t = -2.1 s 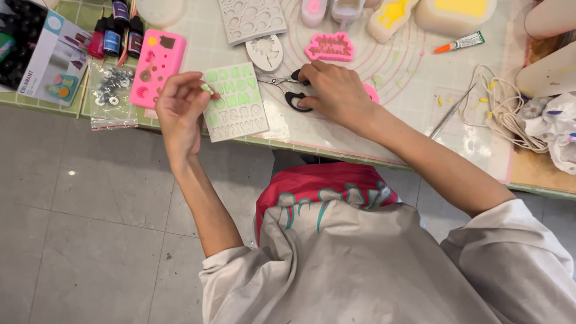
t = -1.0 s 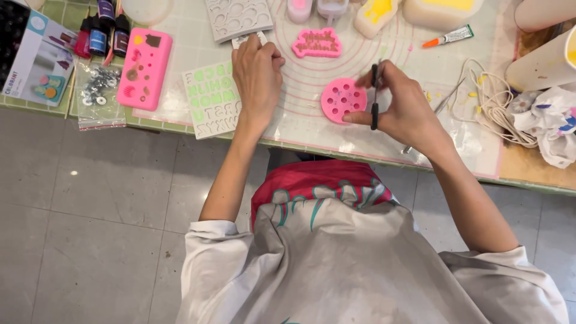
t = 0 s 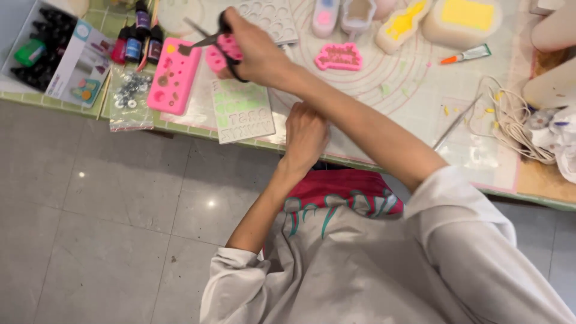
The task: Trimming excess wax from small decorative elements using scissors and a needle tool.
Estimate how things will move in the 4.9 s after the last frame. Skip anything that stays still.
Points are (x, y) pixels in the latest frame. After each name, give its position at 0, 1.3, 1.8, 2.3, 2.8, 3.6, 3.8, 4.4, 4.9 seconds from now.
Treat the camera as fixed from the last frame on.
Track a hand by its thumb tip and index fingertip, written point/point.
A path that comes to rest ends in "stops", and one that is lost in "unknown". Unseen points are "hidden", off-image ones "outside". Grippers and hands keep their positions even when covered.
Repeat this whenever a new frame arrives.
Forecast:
black-handled scissors: (219, 40) outside outside (553, 156) (532, 153) (517, 155) (504, 157) (497, 155) (497, 154)
round pink silicone mold: (223, 54) (237, 50) stops
bundle of white wick string: (506, 119) (538, 135) outside (543, 79) (339, 48) (142, 17) stops
green wax letter E: hidden hidden hidden hidden hidden (507, 113) (515, 110) (534, 104) (535, 105)
left hand: (324, 122)/(328, 114) (505, 151)/(528, 134) (561, 102)/(557, 96) (544, 55)/(542, 63) unknown
right hand: (219, 76)/(226, 29) (566, 177)/(554, 176) outside (511, 150)/(518, 154) (516, 152)/(502, 157) (486, 158)/(477, 160) (482, 163)/(471, 170) (473, 166)/(484, 176) (475, 161)/(483, 177)

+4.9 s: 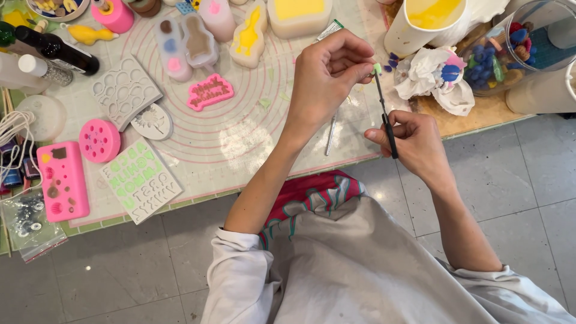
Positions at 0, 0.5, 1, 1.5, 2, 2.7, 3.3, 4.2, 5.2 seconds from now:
black-handled scissors: (384, 117) (390, 115) (386, 113) (382, 110) (382, 112) (393, 99) (346, 112) (124, 162) (204, 116)
green wax letter E: (377, 68) (375, 67) (368, 60) (372, 64) (366, 65) (268, 119) (251, 138) stops
green wax letter D: (115, 166) (115, 166) (115, 166) (115, 166) (115, 166) (115, 166) (115, 166) (127, 169) (192, 145)
left hand: (372, 64)/(369, 55) (366, 63)/(363, 50) (360, 60)/(358, 39) (360, 62)/(350, 34) (355, 64)/(348, 44) (262, 121)/(250, 105) (116, 186)/(103, 177) (103, 170)/(79, 158) (142, 162)/(139, 155)
right hand: (368, 133)/(385, 142) (377, 133)/(392, 145) (373, 131)/(390, 140) (365, 129)/(387, 138) (367, 129)/(394, 139) (374, 113)/(382, 132) (330, 132)/(337, 137) (114, 198)/(128, 173) (188, 154)/(201, 145)

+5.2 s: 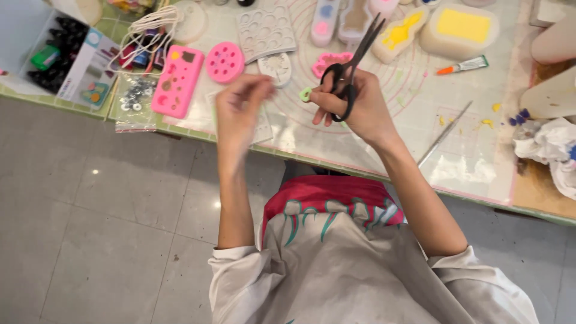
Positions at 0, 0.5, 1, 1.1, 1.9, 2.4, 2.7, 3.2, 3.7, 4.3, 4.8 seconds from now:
black-handled scissors: (348, 72) (414, 114) (461, 109) (464, 111) (547, 148) (534, 149) (532, 150) (537, 152) (530, 153) (528, 155) (527, 157)
metal needle tool: (444, 135) (444, 135) (444, 135) (444, 135) (448, 119) (458, 109) (454, 111) (472, 124) (481, 151) (480, 153) (472, 140)
green wax letter D: (306, 95) (366, 81) (398, 93) (412, 107) (492, 130) (479, 129) (479, 128) (486, 132) (479, 131) stops
left hand: (263, 85)/(265, 78) (361, 86)/(369, 81) (392, 93)/(396, 89) (405, 104)/(408, 102) (436, 127)/(432, 118) (465, 115)/(475, 105) (458, 111)/(459, 112) (478, 126)/(482, 125) (490, 152)/(491, 143) (486, 156)/(486, 150) (483, 140)/(484, 136)
right hand: (314, 96)/(327, 95) (392, 131)/(398, 138) (418, 117)/(416, 107) (421, 116)/(420, 108) (509, 136)/(505, 131) (492, 134)/(496, 123) (491, 134)/(495, 124) (501, 136)/(501, 129) (494, 135)/(494, 127) stops

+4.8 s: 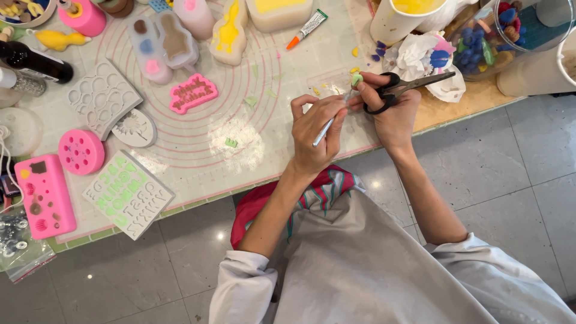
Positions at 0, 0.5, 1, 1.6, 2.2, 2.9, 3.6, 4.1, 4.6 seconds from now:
black-handled scissors: (401, 88) (401, 84) (399, 84) (406, 84) (402, 81) (391, 89) (399, 87) (387, 91) (389, 90)
metal needle tool: (333, 117) (337, 119) (349, 123) (347, 123) (346, 122) (324, 110) (324, 114) (334, 117) (335, 118)
left hand: (345, 108)/(343, 104) (349, 113)/(345, 111) (362, 123)/(355, 114) (361, 121)/(354, 114) (358, 119)/(352, 113) (334, 104)/(335, 106) (333, 108)/(334, 109) (346, 110)/(341, 108) (346, 110)/(343, 110)
right hand: (362, 85)/(361, 76) (363, 84)/(362, 75) (362, 84)/(361, 79) (366, 80)/(366, 75) (364, 80)/(362, 77) (354, 92)/(354, 76) stops

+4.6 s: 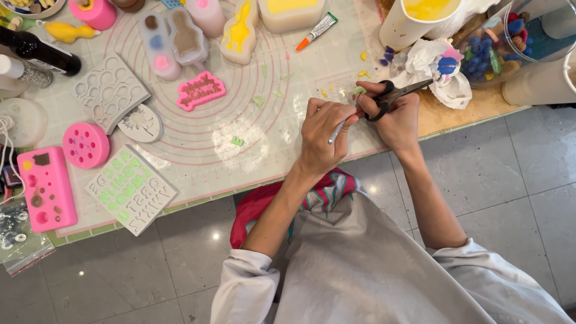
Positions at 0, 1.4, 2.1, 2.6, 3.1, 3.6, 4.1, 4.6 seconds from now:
black-handled scissors: (396, 94) (414, 81) (388, 79) (348, 101) (349, 104) (357, 115) (368, 94) (277, 115)
gray alphabet silicone mold: (132, 190) (132, 190) (132, 190) (132, 190) (132, 190) (132, 190) (132, 190) (145, 187)
metal needle tool: (344, 119) (321, 92) (332, 102) stops
green wax letter D: (359, 90) (368, 82) (344, 79) (338, 69) (337, 73) (330, 91) (219, 153) (217, 149)
left hand: (355, 112)/(351, 111) (312, 107)/(325, 85) (338, 86)/(340, 79) (328, 73)/(334, 69) (327, 75)/(331, 71) (321, 87)/(324, 84) (214, 149)/(211, 145) (102, 189)/(89, 183)
right hand: (361, 97)/(359, 85) (375, 83)/(371, 79) (357, 78)/(347, 89) (341, 110)/(335, 131) (339, 116)/(352, 140) (347, 131)/(374, 148) (341, 121)/(352, 115) (254, 148)/(255, 140)

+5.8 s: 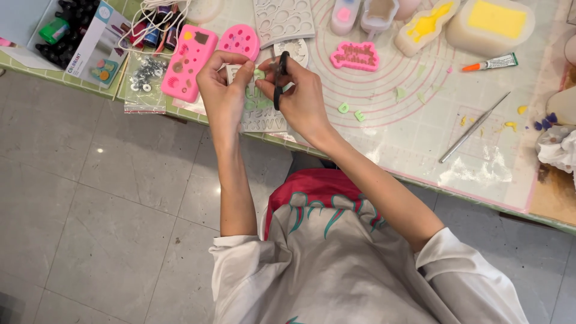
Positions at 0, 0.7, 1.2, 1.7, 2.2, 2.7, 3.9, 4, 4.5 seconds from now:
black-handled scissors: (282, 74) (384, 98) (492, 152) (495, 164) (499, 171) (502, 177) (311, 89) (299, 80) (298, 67)
green wax letter C: (259, 76) (343, 90) (470, 122) (530, 135) (531, 132) (496, 130) hidden hidden (343, 110)
left hand: (249, 63)/(246, 62) (325, 86)/(335, 92) (462, 117)/(465, 119) (524, 134)/(520, 134) (523, 128)/(519, 131) (486, 125)/(480, 127) (245, 75)/(230, 73) (245, 75)/(232, 75) (261, 75)/(246, 73)
right hand: (258, 85)/(266, 68) (351, 98)/(358, 89) (487, 163)/(446, 160) (492, 178)/(456, 184) (490, 178)/(462, 201) (487, 179)/(475, 203) (287, 107)/(285, 102) (276, 100)/(274, 93) (264, 93)/(284, 89)

